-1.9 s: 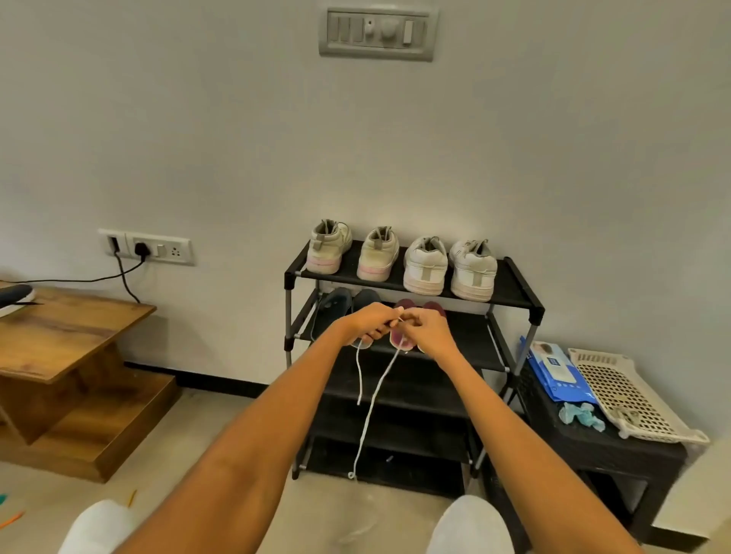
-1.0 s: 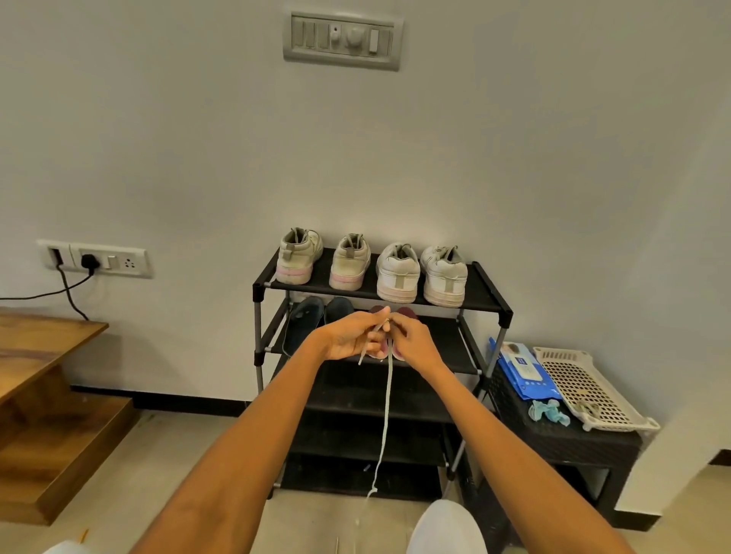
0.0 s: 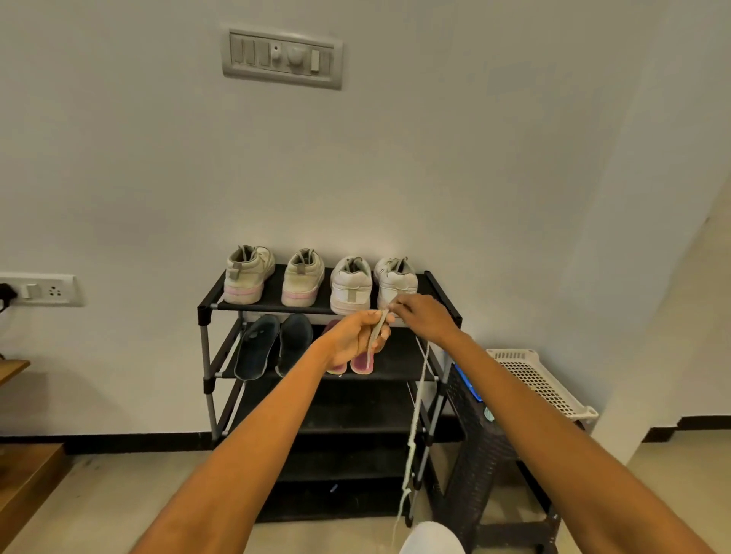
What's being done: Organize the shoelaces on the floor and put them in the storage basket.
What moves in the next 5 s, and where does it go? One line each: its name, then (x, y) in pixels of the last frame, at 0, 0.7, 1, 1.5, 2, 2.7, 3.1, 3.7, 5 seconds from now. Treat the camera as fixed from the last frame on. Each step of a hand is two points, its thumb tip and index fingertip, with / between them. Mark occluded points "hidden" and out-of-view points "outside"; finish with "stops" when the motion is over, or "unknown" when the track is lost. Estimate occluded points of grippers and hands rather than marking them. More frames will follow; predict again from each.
white shoelace: (386, 323) (374, 324) (369, 314) (370, 337) (364, 321) (386, 328) (386, 343) (412, 333) (411, 340)
left hand: (380, 316)/(395, 324) (373, 311)/(390, 318) (365, 291)/(380, 292) (371, 322)/(387, 325) (353, 301)/(366, 296) (379, 314)/(397, 312) (387, 318)/(398, 334) (394, 307)/(421, 314) (404, 320)/(422, 322)
right hand: (392, 303)/(393, 316) (376, 296)/(390, 307) (381, 322)/(376, 335) (371, 317)/(384, 325) (376, 335)/(374, 353) (397, 322)/(394, 337) (384, 346)/(399, 364) (420, 347)/(420, 368) (424, 354)/(431, 357)

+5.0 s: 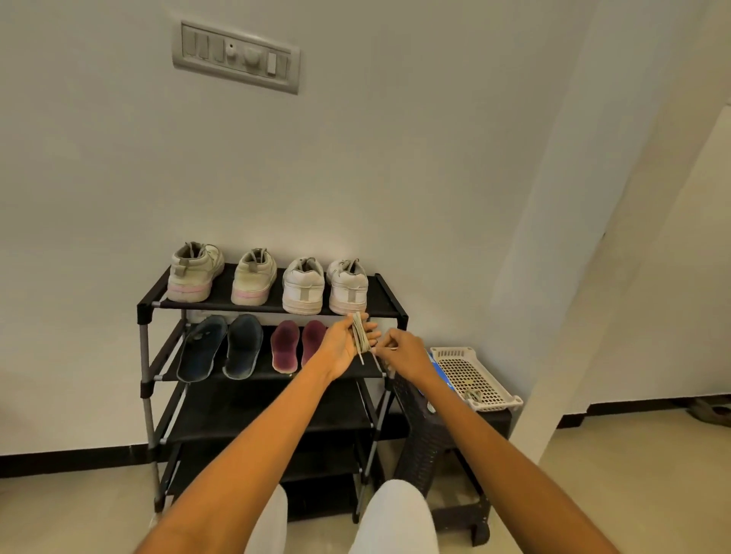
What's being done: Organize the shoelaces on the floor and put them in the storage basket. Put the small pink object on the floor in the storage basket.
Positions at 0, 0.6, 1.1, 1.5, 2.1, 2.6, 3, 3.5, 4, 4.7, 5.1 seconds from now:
white shoelace: (361, 336) (360, 375) (402, 380) (470, 378) (498, 370) (488, 392) stops
left hand: (355, 317)/(371, 319) (362, 345)/(376, 370) (390, 351)/(400, 370) (460, 354)/(473, 364) (485, 393)/(490, 391) (479, 398)/(477, 398) (479, 396)/(479, 393) (479, 404)/(481, 395) (457, 390)/(455, 374) (378, 511)/(371, 499) outside
right hand: (373, 349)/(379, 351) (359, 372)/(363, 347) (399, 364)/(396, 364) (470, 366)/(465, 365) (497, 363)/(491, 363) (486, 383)/(480, 383) (487, 383)/(485, 379) (486, 395)/(488, 396) (463, 380)/(458, 376) (390, 519)/(387, 518) outside

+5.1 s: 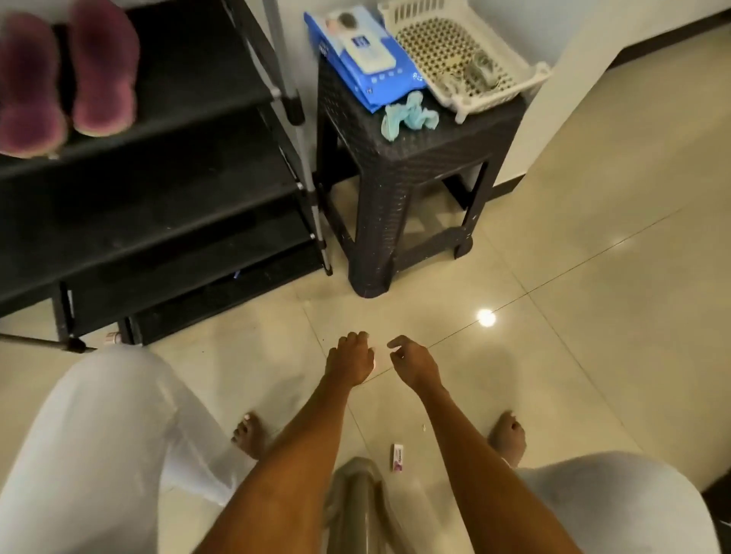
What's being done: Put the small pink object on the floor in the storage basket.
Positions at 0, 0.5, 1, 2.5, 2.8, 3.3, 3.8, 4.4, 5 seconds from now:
small round pink container: (374, 408) (392, 392) (403, 382) (524, 31) (464, 18) (444, 54) (448, 49) stops
small white and pink packet: (397, 457) (397, 457) hidden (470, 30) (435, 24) hidden hidden (430, 60) (430, 60)
left hand: (372, 347)/(364, 333) (361, 364)/(355, 354) (397, 431)/(378, 417) (483, 30)/(466, 47) (441, 16)/(421, 25) (432, 52)/(420, 45) (437, 52)/(418, 26) (384, 133)/(369, 147) (207, 424)/(204, 430)
right hand: (398, 353)/(389, 345) (361, 375)/(364, 359) (403, 385)/(401, 372) (519, 18)/(512, 24) (459, 17)/(460, 5) (444, 45)/(440, 38) (455, 41)/(448, 18) (404, 114)/(380, 111) (238, 392)/(210, 397)

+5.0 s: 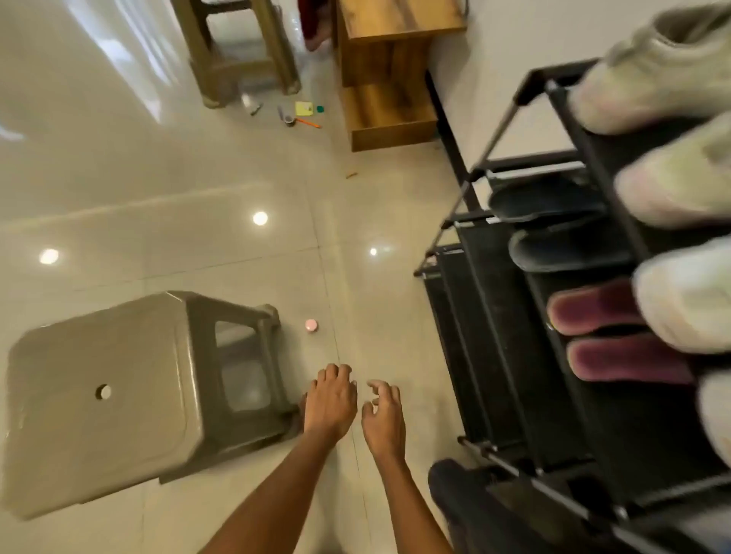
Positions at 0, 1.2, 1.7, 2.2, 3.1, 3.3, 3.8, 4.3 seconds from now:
small round pink container: (312, 326) hidden hidden (409, 275) (429, 315) (456, 398) outside outside
small tape roll: (430, 259) (430, 259) (430, 259) (432, 257) (406, 286) (430, 358) outside outside
left hand: (353, 380)/(350, 371) (319, 305)/(314, 302) (404, 246)/(405, 240) (434, 257)/(431, 257) (402, 295)/(416, 279) (428, 371)/(443, 349) outside outside

